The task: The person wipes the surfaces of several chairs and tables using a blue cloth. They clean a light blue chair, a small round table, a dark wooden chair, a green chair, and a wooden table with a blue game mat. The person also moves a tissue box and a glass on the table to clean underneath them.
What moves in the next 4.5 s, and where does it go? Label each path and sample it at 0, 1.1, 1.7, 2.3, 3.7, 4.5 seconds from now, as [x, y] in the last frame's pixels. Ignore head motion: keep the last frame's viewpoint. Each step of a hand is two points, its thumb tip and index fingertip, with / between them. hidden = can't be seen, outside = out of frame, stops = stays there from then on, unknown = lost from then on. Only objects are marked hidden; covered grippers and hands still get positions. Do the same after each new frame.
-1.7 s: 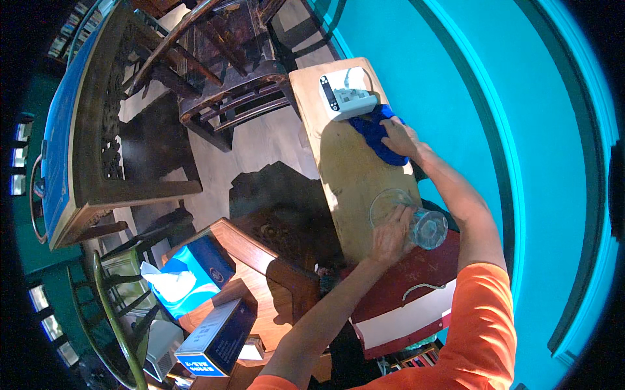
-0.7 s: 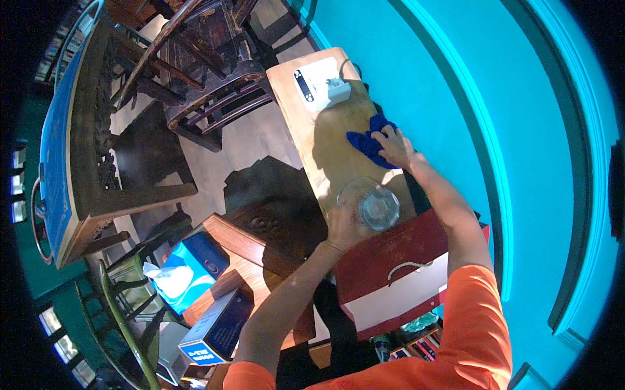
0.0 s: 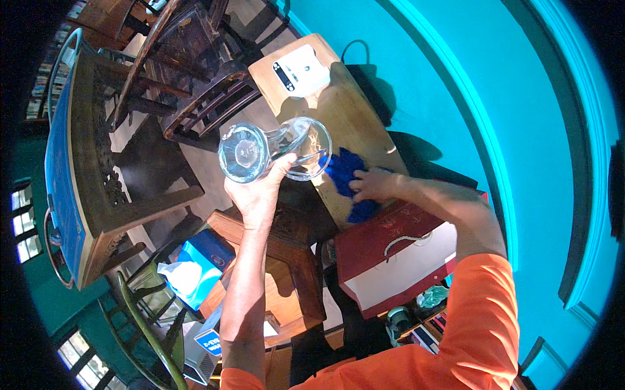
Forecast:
blue cloth: [351, 183] [389, 167] [388, 171] [387, 167] [369, 219] [380, 217]
clear glass vase: [274, 151] [338, 138] [353, 135] stops
red paper gift bag: [398, 253] [398, 253] [398, 253] [398, 253] [392, 304] [387, 313]
left hand: [293, 155]/[267, 143] [360, 147]/[332, 123] [371, 150]/[340, 120] [427, 293]/[422, 259] [409, 336]/[404, 316] [399, 340]/[397, 326]
right hand: [371, 193]/[357, 196] [392, 177]/[384, 164] [392, 181]/[387, 165] [391, 175]/[386, 162] [367, 245]/[357, 234] [365, 242]/[359, 230]

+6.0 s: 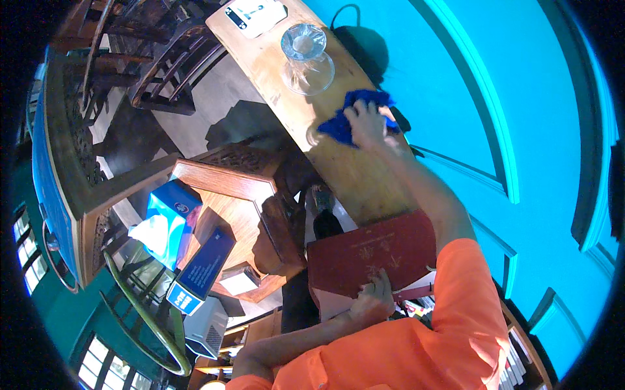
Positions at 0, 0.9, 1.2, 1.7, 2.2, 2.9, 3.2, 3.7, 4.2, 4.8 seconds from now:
blue cloth: [355, 116] [323, 140] [290, 110] [385, 172] [503, 272] [441, 308] [431, 305] hidden hidden hidden
clear glass vase: [307, 58] [307, 58] [307, 58] [307, 58] [307, 58] [307, 58] [307, 58] [307, 58] [310, 60] [336, 91]
red paper gift bag: [369, 263] [360, 263] [354, 266] [382, 266] [379, 205] [407, 183] [408, 185] [401, 194] stops
left hand: [382, 293]/[376, 283] [385, 294]/[377, 281] [386, 295]/[378, 282] [387, 294]/[383, 275] [396, 235]/[392, 221] [395, 207]/[390, 202] [402, 219]/[398, 198] [346, 87]/[330, 44] [312, 63]/[303, 30] [340, 102]/[336, 67]
right hand: [355, 129]/[347, 114] [301, 152]/[294, 141] [279, 133]/[273, 123] [400, 193]/[391, 184] [535, 297]/[545, 244] [461, 325]/[468, 294] [452, 319]/[459, 286] unknown

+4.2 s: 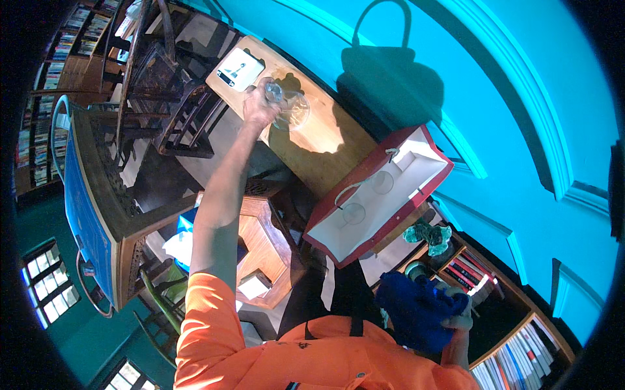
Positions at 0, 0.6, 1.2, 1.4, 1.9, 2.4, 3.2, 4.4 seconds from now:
clear glass vase: [283, 102] [307, 122] [309, 125] [303, 128] stops
left hand: [284, 105]/[272, 80] [310, 130]/[301, 104] [326, 127]/[302, 103] [307, 196]/[301, 184] outside unknown

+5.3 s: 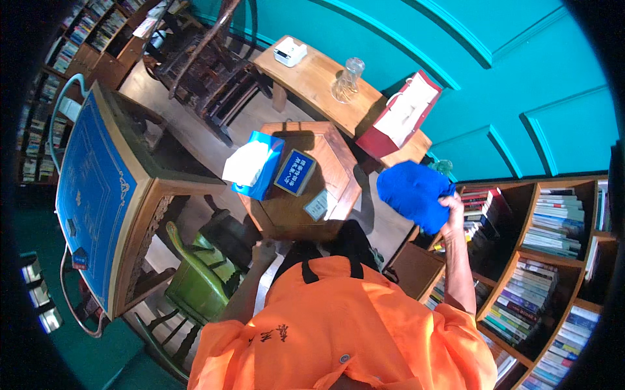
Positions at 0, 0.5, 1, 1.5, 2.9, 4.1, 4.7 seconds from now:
blue cloth: [415, 195] [413, 120] [435, 132] [450, 136] [322, 71] [281, 44] [282, 57]
white box-shaped charging dock: [290, 52] [290, 52] [290, 52] [290, 52] [290, 51] [274, 73] [267, 79]
left hand: [271, 246]/[271, 244] [281, 275]/[281, 273] [305, 265]/[305, 263] [331, 260]/[329, 255] [296, 67]/[288, 53] [281, 91]/[274, 82] [275, 99]/[268, 88]
right hand: [440, 200]/[437, 185] [437, 122]/[432, 113] [453, 135]/[445, 126] [471, 138]/[461, 128] [333, 84]/[320, 75] [284, 54]/[276, 48] [299, 63]/[287, 62]

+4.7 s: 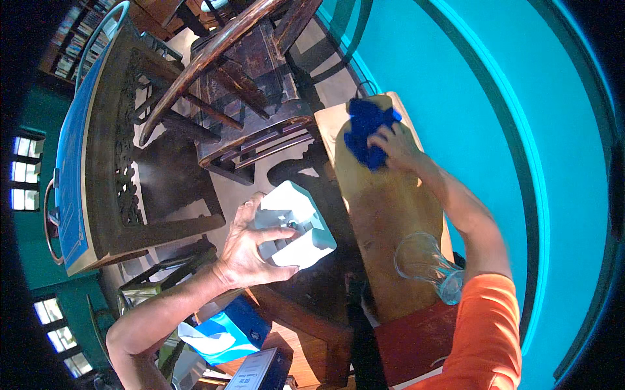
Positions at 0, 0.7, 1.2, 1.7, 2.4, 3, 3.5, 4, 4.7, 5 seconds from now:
blue cloth: [369, 131] [360, 212] [358, 159] [393, 103] [380, 90] [346, 186] [399, 159] [420, 173] [421, 165] [400, 110]
white box-shaped charging dock: [295, 226] [294, 229] [298, 234] [323, 229] [319, 233] [326, 222] [348, 171] [375, 142] stops
left hand: [289, 271]/[292, 235] [284, 274]/[288, 237] [296, 274]/[297, 238] [309, 273]/[312, 238] [305, 278]/[307, 243] [312, 268]/[312, 230] [335, 208]/[335, 177] [371, 171]/[373, 151] [369, 170]/[379, 146] [372, 169]/[379, 145]
right hand: [388, 156]/[371, 145] [383, 238]/[359, 231] [394, 189]/[374, 179] [399, 128]/[393, 105] [381, 104]/[369, 86] [372, 217]/[351, 217] [414, 187]/[403, 177] [420, 187]/[417, 165] [421, 173]/[416, 151] [409, 128]/[395, 110]

